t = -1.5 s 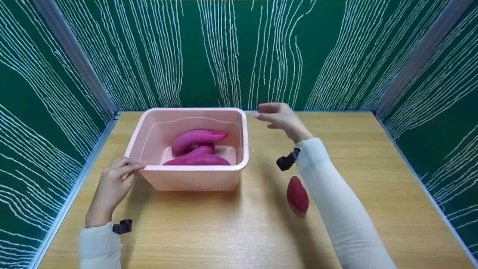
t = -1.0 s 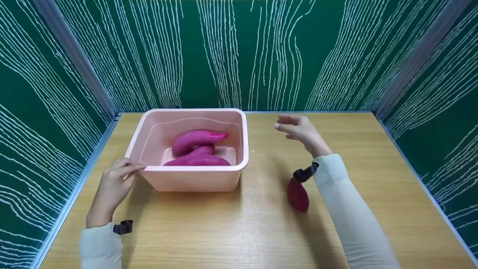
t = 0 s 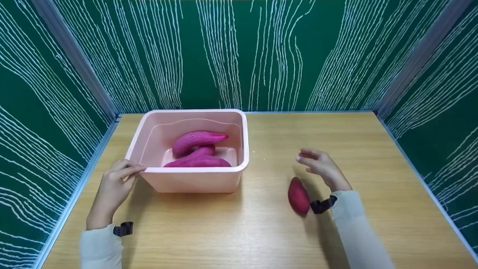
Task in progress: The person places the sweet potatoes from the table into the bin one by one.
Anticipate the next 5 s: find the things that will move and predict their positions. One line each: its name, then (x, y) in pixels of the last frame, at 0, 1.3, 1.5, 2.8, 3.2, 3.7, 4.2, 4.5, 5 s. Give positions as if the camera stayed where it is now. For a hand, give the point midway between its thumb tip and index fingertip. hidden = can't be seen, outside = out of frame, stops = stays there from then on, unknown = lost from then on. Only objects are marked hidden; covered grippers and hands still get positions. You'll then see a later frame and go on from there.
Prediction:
small dark red sweet potato: (299, 197) (298, 196) (297, 196) (296, 196) (296, 195) (295, 187) (293, 177) (291, 172) (287, 163)
right hand: (309, 152) (308, 182) (306, 184) (305, 184) (304, 182) (304, 175) (301, 167) (300, 161) (295, 153)

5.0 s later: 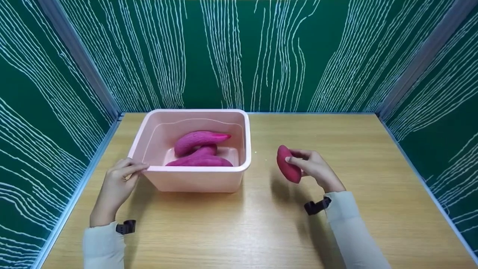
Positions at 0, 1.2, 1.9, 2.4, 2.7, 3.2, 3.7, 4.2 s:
small dark red sweet potato: (288, 164) (282, 148) (273, 137) (260, 132) (252, 127) (240, 124) (230, 122) (225, 120)
right hand: (297, 154) (291, 138) (280, 126) (266, 120) (259, 118) (246, 114) (236, 113) (231, 111)

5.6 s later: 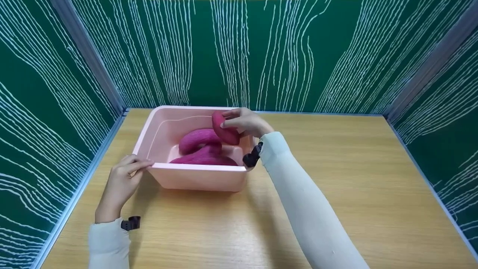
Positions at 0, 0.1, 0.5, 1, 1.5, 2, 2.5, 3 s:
small dark red sweet potato: (225, 129) (225, 129) (225, 130) (228, 152) stops
right hand: (230, 121) (230, 121) (230, 122) (230, 121) (232, 119) (234, 118) (239, 117) (255, 114)

